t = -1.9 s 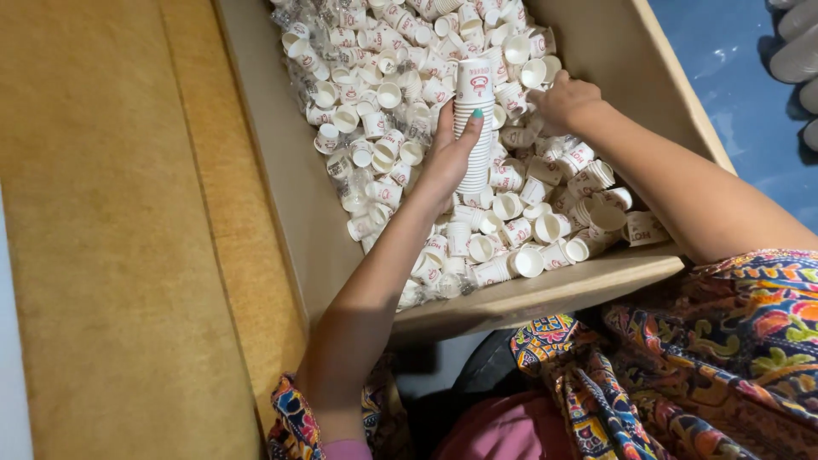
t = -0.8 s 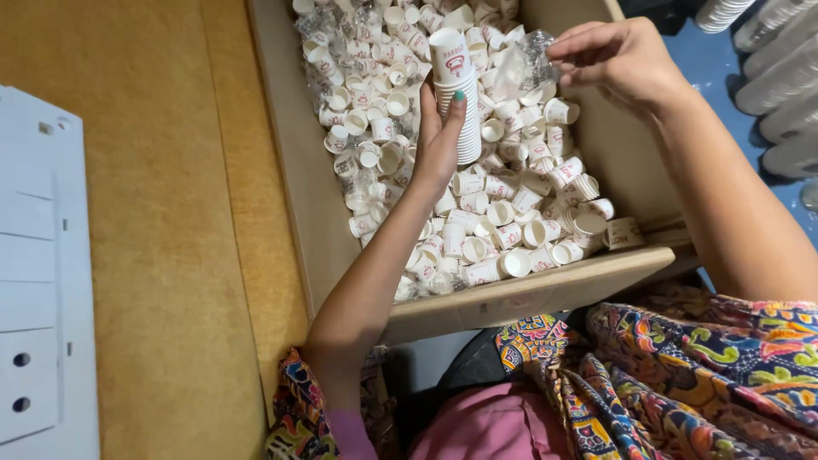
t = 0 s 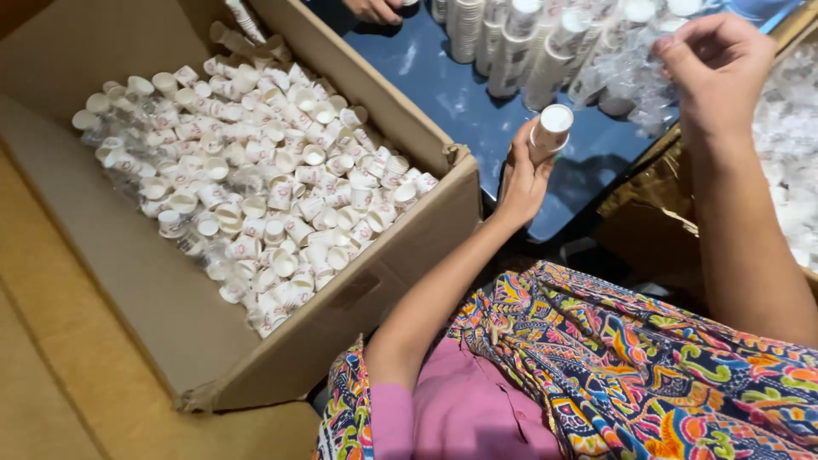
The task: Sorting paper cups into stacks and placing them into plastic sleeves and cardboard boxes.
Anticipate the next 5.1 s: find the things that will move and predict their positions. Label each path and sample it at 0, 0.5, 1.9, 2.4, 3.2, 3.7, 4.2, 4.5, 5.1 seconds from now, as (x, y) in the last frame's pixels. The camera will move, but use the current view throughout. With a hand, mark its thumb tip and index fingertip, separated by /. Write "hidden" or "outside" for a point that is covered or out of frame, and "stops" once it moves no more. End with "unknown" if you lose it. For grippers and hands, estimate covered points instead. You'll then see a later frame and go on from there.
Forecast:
tall stack of white paper cups: (547, 135) (584, 144) (560, 158) (520, 147) (553, 237) (562, 196) (571, 210) (566, 222) (561, 197)
clear plastic sleeve: (633, 79) (632, 112) (560, 153) (520, 147) (553, 232) (563, 186) (573, 201) (566, 218) (561, 197)
left hand: (554, 155)/(531, 117) (605, 145)/(552, 89) (522, 168)/(520, 161) (520, 179)/(514, 177) (513, 131)/(521, 127) (559, 173)/(531, 139) (557, 168)/(560, 142) (559, 166)/(558, 156) (505, 143)/(517, 154)
right hand: (668, 42)/(675, 46) (648, 85)/(649, 79) (570, 176)/(571, 172) (562, 151)/(555, 159) (587, 137)/(566, 146) (639, 128)/(637, 116) (607, 143)/(593, 157) (598, 149)/(586, 157) (539, 184)/(557, 158)

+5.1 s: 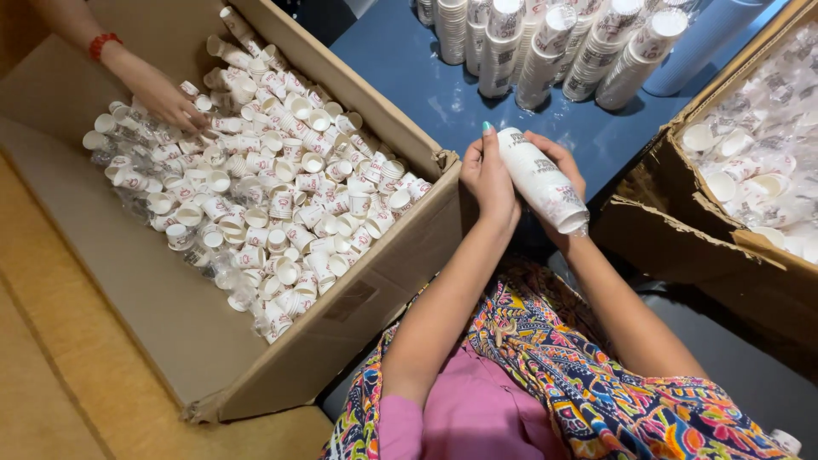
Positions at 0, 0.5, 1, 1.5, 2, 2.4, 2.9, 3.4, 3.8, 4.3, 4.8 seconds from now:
tall stack of white paper cups: (542, 180) (621, 95) (579, 91) (587, 96) (587, 96) (587, 96) (587, 96) hidden hidden hidden hidden
clear plastic sleeve: (542, 180) (624, 93) (579, 91) (587, 96) (587, 96) (587, 96) (587, 96) hidden hidden hidden hidden
left hand: (487, 131)/(500, 141) (537, 140)/(556, 138) (539, 163)/(515, 141) (451, 240)/(443, 210) (440, 321)/(438, 301) (333, 365)/(328, 344) (253, 346)/(245, 326) (189, 237)/(176, 233) (211, 255)/(193, 249) (205, 246)/(193, 241) (214, 221)/(206, 212)
right hand: (523, 169)/(539, 140) (587, 137)/(591, 120) (549, 127)/(584, 117) (542, 132)/(582, 124) (476, 173)/(494, 169) (337, 218)/(336, 203) (299, 239)/(287, 221) (299, 255)/(291, 234) (274, 192)/(273, 183) (311, 222)/(293, 203) (251, 201)/(228, 163)

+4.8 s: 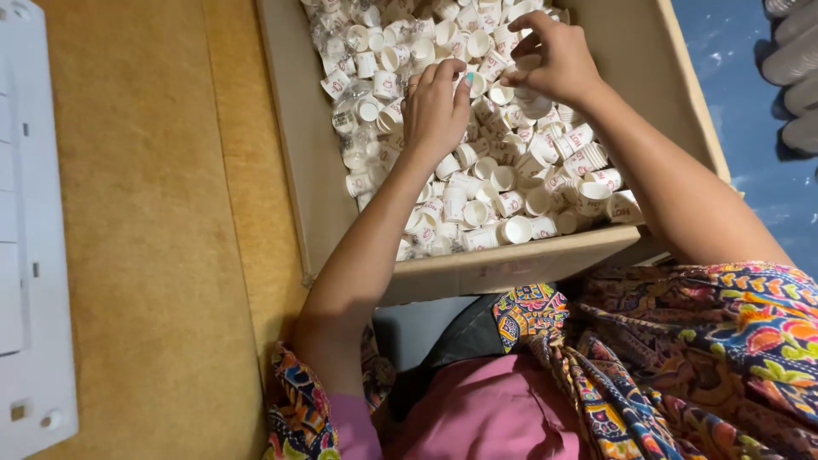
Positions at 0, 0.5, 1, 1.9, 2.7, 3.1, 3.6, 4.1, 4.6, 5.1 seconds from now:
short stack of white paper cups: hidden (476, 85) (469, 85) (478, 85) (467, 69) (468, 68) (468, 68) (472, 88) (445, 57) (461, 53)
white paper cup with red print: hidden hidden hidden hidden hidden hidden (501, 100) (494, 59) hidden hidden
left hand: (465, 80)/(459, 65) (487, 94)/(462, 60) (482, 94)/(465, 69) (473, 83)/(469, 63) (458, 69)/(447, 61) (459, 68)/(449, 60) (458, 67)/(449, 60) (472, 80)/(470, 68) (446, 60)/(434, 46) (459, 51)/(450, 38)
right hand: (501, 84)/(512, 28) (497, 54)/(488, 36) (505, 153)/(497, 127) (505, 75)/(493, 45) (487, 140)/(477, 136) (493, 132)/(490, 134) (508, 84)/(520, 83) (483, 70)/(476, 40) (444, 169)/(442, 156) (438, 197)/(428, 179)

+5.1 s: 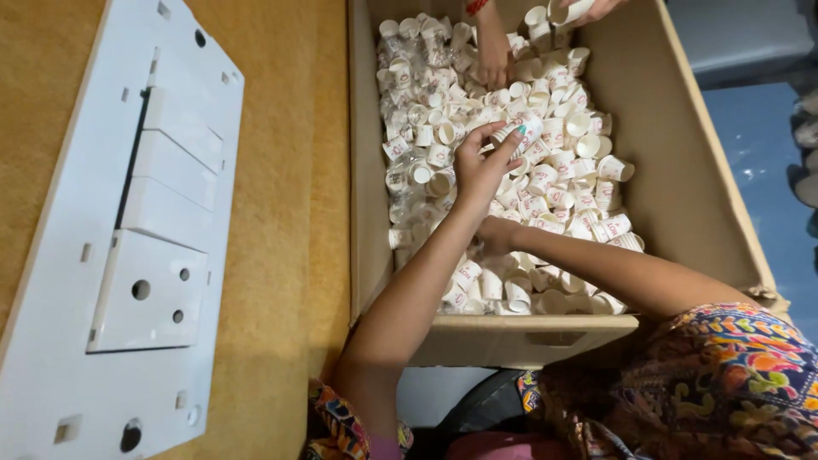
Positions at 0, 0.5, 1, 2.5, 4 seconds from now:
short stack of white paper cups: (516, 135) (510, 141) (524, 157) (529, 168) (529, 156)
white paper cup with red print: hidden (566, 124) (551, 135) hidden hidden
left hand: (516, 133)/(508, 123) (503, 135)/(502, 130) (522, 151)/(526, 145) (529, 162)/(526, 152) (522, 156)/(523, 145)
right hand: (479, 258)/(470, 240) (563, 130)/(565, 111) (555, 142)/(547, 114) (546, 151)/(551, 153) (567, 127)/(552, 127)

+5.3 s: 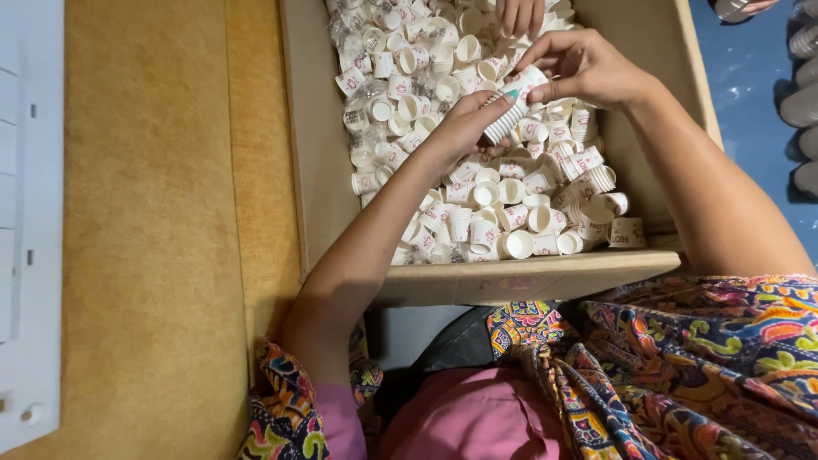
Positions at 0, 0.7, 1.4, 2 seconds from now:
short stack of white paper cups: (514, 105) (505, 85) stops
left hand: (511, 95)/(512, 111) (504, 76)/(505, 101) (505, 81)/(512, 89) (506, 74)/(509, 84)
right hand: (537, 91)/(525, 63) (546, 164)/(549, 153) (581, 41)/(584, 48) (526, 116)/(522, 115)

